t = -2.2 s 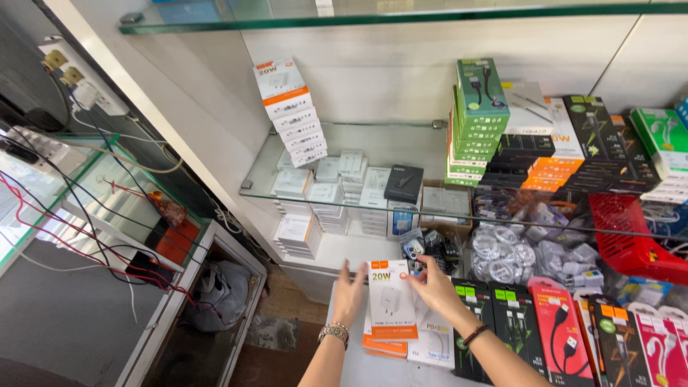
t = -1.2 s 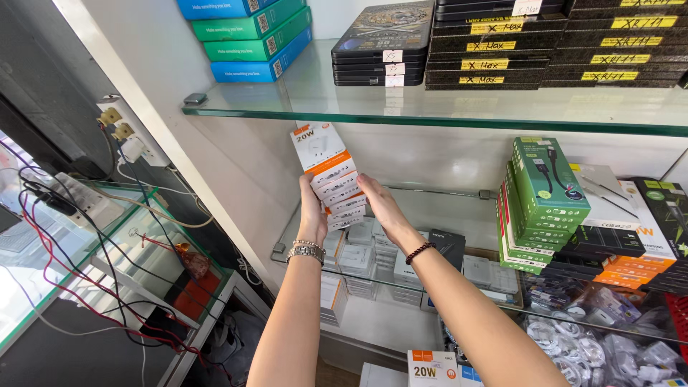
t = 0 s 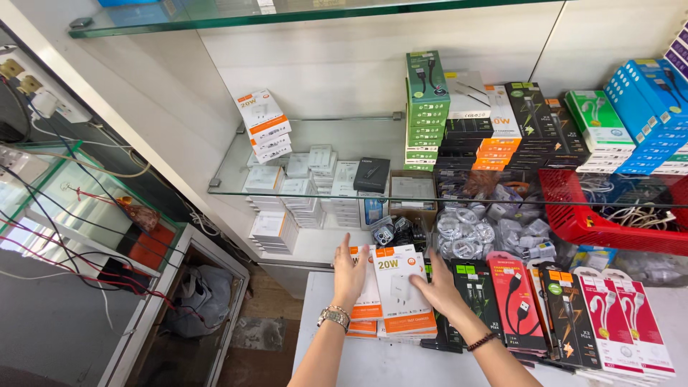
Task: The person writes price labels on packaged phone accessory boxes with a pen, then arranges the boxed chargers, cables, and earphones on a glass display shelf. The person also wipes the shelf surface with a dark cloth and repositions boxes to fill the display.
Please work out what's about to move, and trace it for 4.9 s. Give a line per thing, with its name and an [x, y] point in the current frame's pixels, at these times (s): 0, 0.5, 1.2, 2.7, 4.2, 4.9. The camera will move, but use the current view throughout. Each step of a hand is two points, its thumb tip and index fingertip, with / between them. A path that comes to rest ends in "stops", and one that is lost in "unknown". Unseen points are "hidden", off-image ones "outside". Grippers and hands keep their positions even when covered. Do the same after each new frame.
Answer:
white and orange 20W charger box stack: [264, 124] [264, 124] [253, 115] [399, 210] [404, 284] hidden
left hand: [367, 246]/[347, 231] [264, 144]/[239, 148] [253, 119]/[271, 133] [376, 201]/[392, 205] [681, 375]/outside unknown
right hand: [409, 272]/[431, 245] [320, 163]/[331, 152] [276, 118]/[285, 129] [421, 219]/[411, 210] outside unknown

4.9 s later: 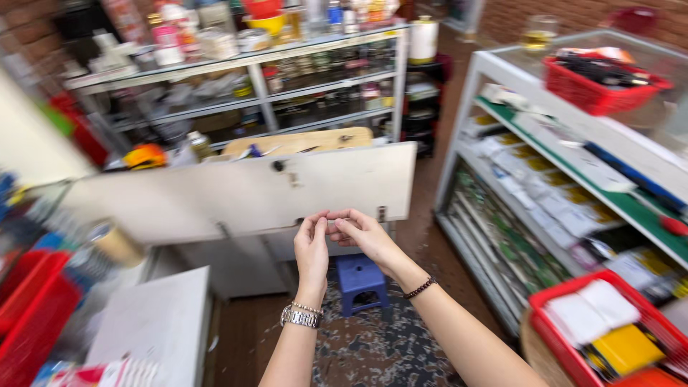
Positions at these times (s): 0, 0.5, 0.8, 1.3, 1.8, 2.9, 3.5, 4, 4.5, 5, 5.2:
dark cloth: hidden hidden hidden [651, 55] [656, 73] outside [629, 165] [595, 193] [477, 213] [343, 262] [276, 302]
red basket of black cables: [602, 84] [602, 84] [602, 84] [602, 84] [608, 89] [668, 117] [685, 106] [685, 106] [685, 106] hidden hidden
left hand: [321, 219]/[329, 214] [477, 196]/[485, 195] [523, 169]/[529, 168] [567, 109]/[565, 103] [641, 64]/[642, 63] [620, 95]/[617, 96] [638, 161]/[649, 166] [567, 165]/[567, 172] [467, 198]/[461, 203] [314, 250]/[319, 258] [208, 288]/[217, 288]
right hand: [339, 221]/[330, 218] [491, 205]/[481, 200] [533, 175]/[524, 175] [604, 114]/[601, 115] [683, 85]/[686, 88] outside [657, 152]/[656, 159] [645, 212]/[657, 217] [497, 185]/[499, 176] [351, 229]/[349, 236] [292, 277]/[287, 272]

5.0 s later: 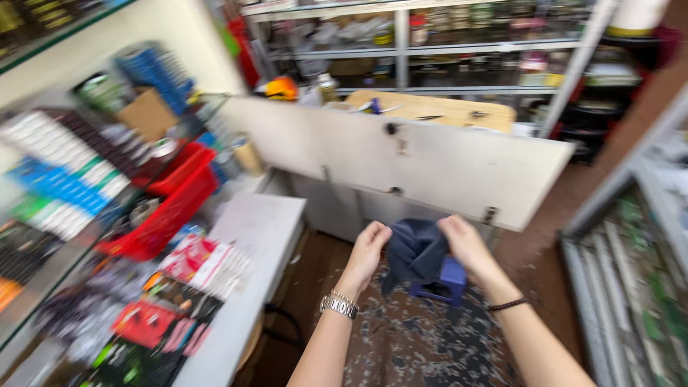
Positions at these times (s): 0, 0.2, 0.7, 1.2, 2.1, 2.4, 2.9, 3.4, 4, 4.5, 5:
dark cloth: [415, 253] [333, 260] [231, 288] [171, 262] outside outside outside outside outside outside outside
left hand: [391, 228]/[392, 237] [284, 221]/[291, 224] [180, 249]/[185, 249] [75, 306]/[75, 302] outside outside outside outside outside outside outside
right hand: [441, 222]/[436, 228] [359, 243]/[358, 236] [236, 252]/[230, 258] [159, 243]/[155, 249] outside outside outside outside outside outside outside

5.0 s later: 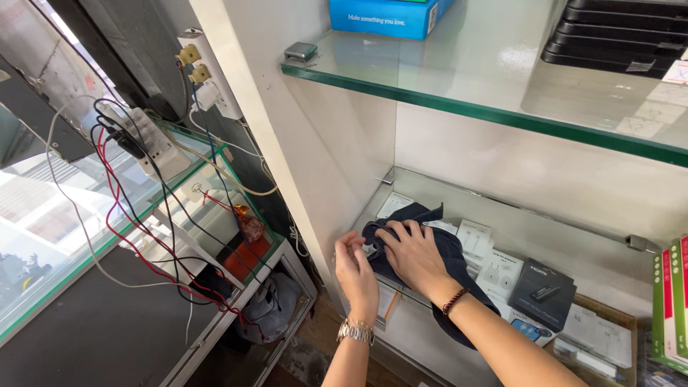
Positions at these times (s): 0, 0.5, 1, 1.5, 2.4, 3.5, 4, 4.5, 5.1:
dark cloth: [425, 258] [423, 265] [417, 234] [427, 206] [510, 262] [424, 279] [526, 296] [586, 332] [586, 332]
left hand: [355, 247]/[355, 234] [353, 248]/[351, 234] [365, 232]/[363, 216] [388, 227]/[368, 208] [385, 265]/[374, 242] [406, 259]/[391, 235] [487, 280]/[482, 257] [654, 358]/[647, 346] unknown
right hand: [390, 254]/[382, 235] [392, 264]/[384, 247] [371, 242]/[364, 220] [392, 203]/[390, 183] [469, 259]/[476, 228] [395, 296]/[386, 263] [487, 292]/[483, 258] outside/[677, 351] unknown

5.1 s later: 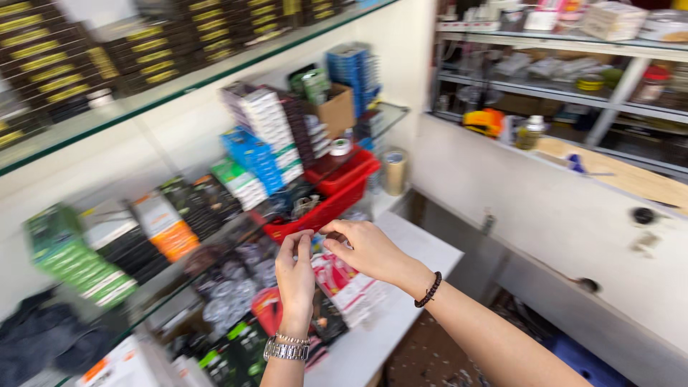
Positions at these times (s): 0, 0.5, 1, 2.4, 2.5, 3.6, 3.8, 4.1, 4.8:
small dark razor blade: hidden hidden hidden [646, 244] [642, 245] [416, 232] [334, 272] [220, 311] [7, 382]
left hand: [304, 237]/[310, 234] [489, 199]/[492, 201] [589, 155]/[593, 161] [628, 196]/[614, 196] [626, 195]/[612, 195] [392, 240]/[385, 237] [300, 312]/[304, 305] outside/[190, 380] outside
right hand: [326, 244]/[324, 233] [511, 217]/[505, 203] [621, 158]/[611, 149] [653, 252]/[647, 236] [648, 252]/[645, 238] [423, 229]/[416, 228] [341, 268]/[336, 268] [225, 307]/[225, 306] [4, 380]/[17, 375]

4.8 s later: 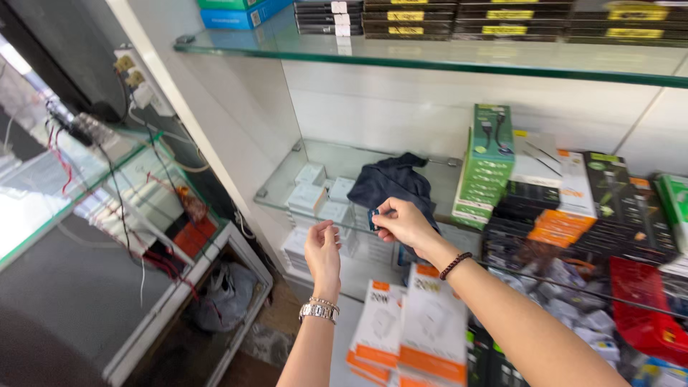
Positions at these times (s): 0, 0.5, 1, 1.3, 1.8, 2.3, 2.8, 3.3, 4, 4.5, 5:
small dark razor blade: [374, 219] [313, 192] [309, 189] [306, 190] [304, 189] [300, 187] [298, 189] [299, 187] [298, 188] [304, 185] [297, 188]
left hand: [329, 227]/[332, 224] [278, 200]/[273, 186] stops
right hand: [375, 218]/[379, 220] [314, 191]/[316, 190] [307, 188]/[311, 189] [307, 188]/[311, 187] [305, 187]/[308, 187] [302, 186]/[305, 186] [300, 188]/[304, 188] [299, 186]/[302, 184] [301, 187]/[304, 185] [305, 186]/[308, 184] [300, 189]/[302, 186]

